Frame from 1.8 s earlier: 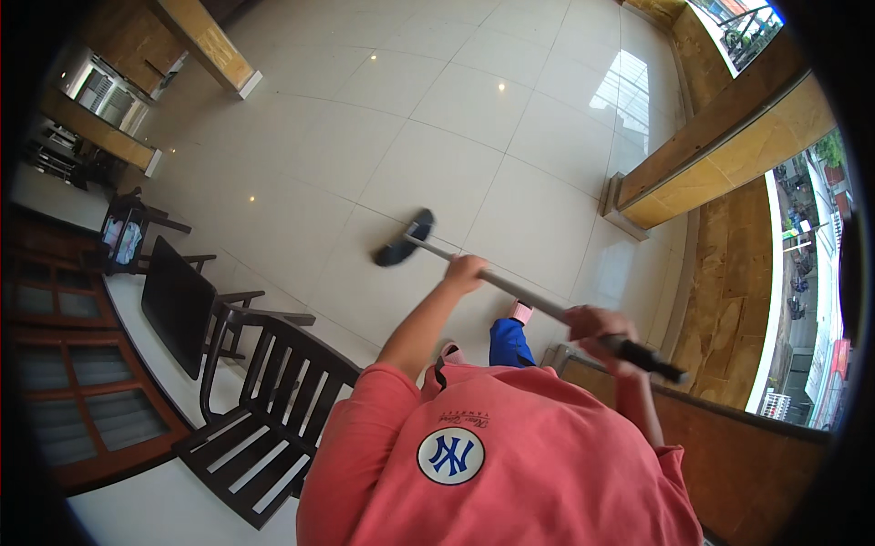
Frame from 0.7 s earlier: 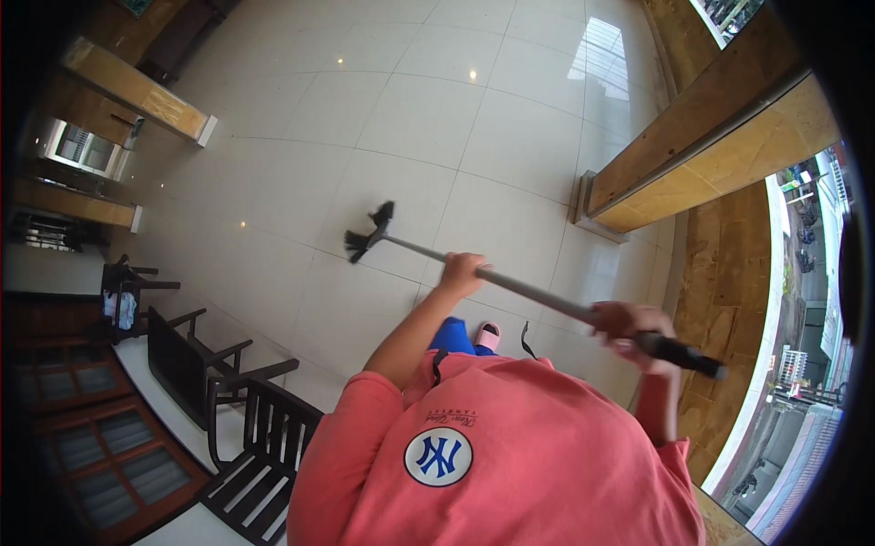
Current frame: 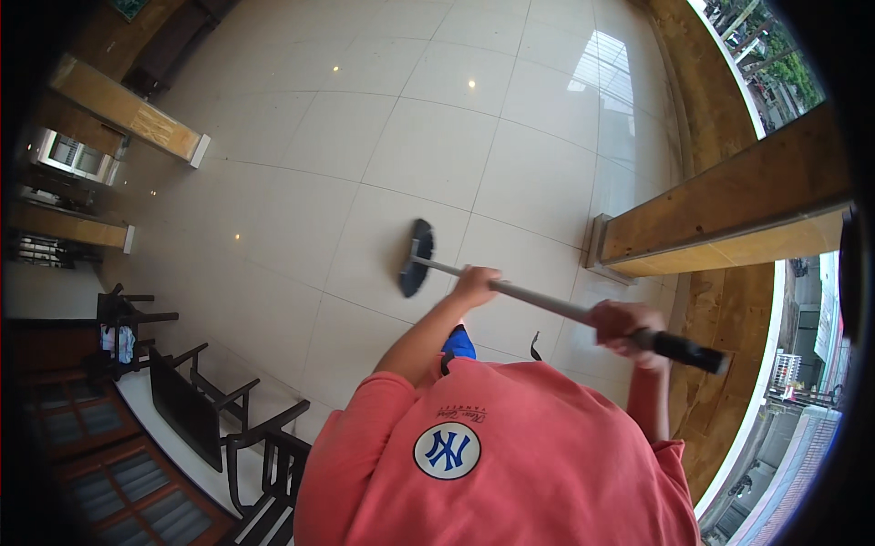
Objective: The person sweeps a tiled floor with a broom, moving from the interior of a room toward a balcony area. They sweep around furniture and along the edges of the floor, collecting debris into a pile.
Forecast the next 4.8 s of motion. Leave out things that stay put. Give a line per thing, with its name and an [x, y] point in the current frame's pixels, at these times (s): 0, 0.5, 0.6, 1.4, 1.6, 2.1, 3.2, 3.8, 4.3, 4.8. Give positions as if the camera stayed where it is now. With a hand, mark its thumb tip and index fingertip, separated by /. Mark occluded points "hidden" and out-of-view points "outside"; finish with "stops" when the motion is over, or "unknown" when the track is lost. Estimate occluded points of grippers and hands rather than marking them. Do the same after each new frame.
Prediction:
broom with gray handle and black bristles: [511, 291] [607, 242] [604, 219] [602, 102] [616, 88] [529, 85] outside [483, 10] outside outside
left hand: [503, 286]/[492, 286] [607, 262]/[591, 250] [608, 245]/[595, 234] [599, 139]/[589, 136] [615, 132]/[606, 128] [518, 118]/[508, 119] [538, 39]/[527, 36] [486, 48]/[475, 46] [586, 14]/[577, 13] [510, 28]/[504, 28]
right hand: [611, 351]/[623, 346] [803, 361]/[795, 328] [708, 279]/[708, 248] [743, 73]/[734, 76] [663, 33]/[674, 44] [625, 44]/[626, 54] outside outside outside outside

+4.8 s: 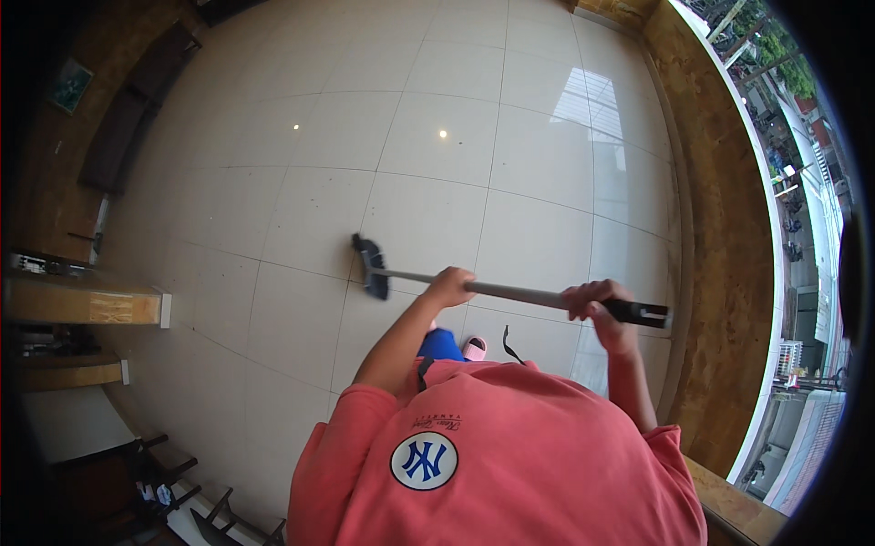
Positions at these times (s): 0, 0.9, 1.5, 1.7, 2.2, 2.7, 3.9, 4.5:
broom with gray handle and black bristles: [488, 289] [485, 158] [557, 96] [523, 82] [467, 105] [528, 28] [399, 3] [282, 58]
left hand: [480, 290]/[470, 288] [491, 196]/[481, 193] [575, 133]/[557, 134] [545, 113]/[530, 114] [464, 139]/[456, 140] [544, 52]/[531, 53] [426, 32]/[419, 39] [306, 77]/[295, 87]
right hand: [597, 306]/[599, 311] [574, 109]/[579, 120] [684, 37]/[696, 56] [521, 54]/[537, 46] [549, 47]/[550, 61] [543, 8]/outside outside outside

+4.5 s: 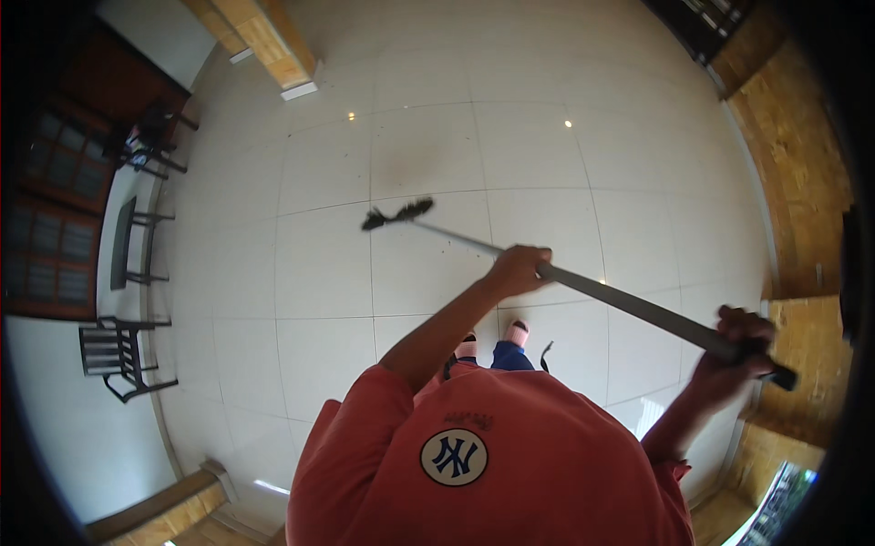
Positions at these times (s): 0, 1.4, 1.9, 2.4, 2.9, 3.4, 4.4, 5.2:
broom with gray handle and black bristles: [563, 277] [438, 257] [385, 140] [312, 244] [302, 157] [270, 204] [234, 144] [185, 122]
left hand: [555, 284]/[538, 268] [441, 289]/[436, 276] [412, 146]/[411, 141] [350, 272]/[348, 262] [348, 167]/[345, 156] [311, 241]/[309, 230] [274, 174]/[269, 167] [223, 125]/[222, 122]
right hand: [762, 369]/[741, 326] [500, 117]/[508, 129] [388, 101]/[401, 90] [313, 107]/[325, 104] [244, 127]/[262, 112] [261, 74]/[268, 75] [231, 22]/[239, 27] [145, 79]/[154, 72]

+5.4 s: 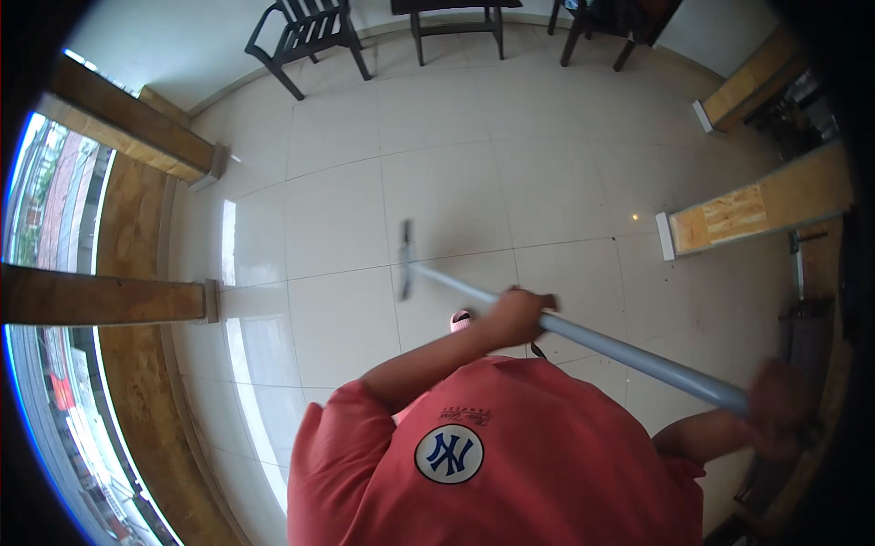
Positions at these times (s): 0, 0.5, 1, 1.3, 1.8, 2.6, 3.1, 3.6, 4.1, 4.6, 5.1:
broom with gray handle and black bristles: [561, 326] [521, 276] [543, 249] [441, 220] [610, 119] [559, 81] [391, 111] [472, 37] [352, 85] [464, 27] [368, 30]
left hand: [538, 325]/[548, 311] [506, 283]/[517, 273] [522, 264]/[528, 249] [424, 243]/[431, 234] [595, 154]/[598, 148] [552, 124]/[556, 119] [383, 156]/[387, 148] [496, 87]/[501, 82] [358, 118]/[356, 110] [488, 72]/[484, 73] [371, 62]/[365, 61]
right hand: [749, 430]/[745, 417] [648, 346]/[652, 339] [730, 290]/[728, 293] [556, 204]/[558, 198] [738, 108]/[743, 115] [632, 22]/[646, 34] [477, 56]/[482, 50] outside [406, 44]/[409, 37] outside outside

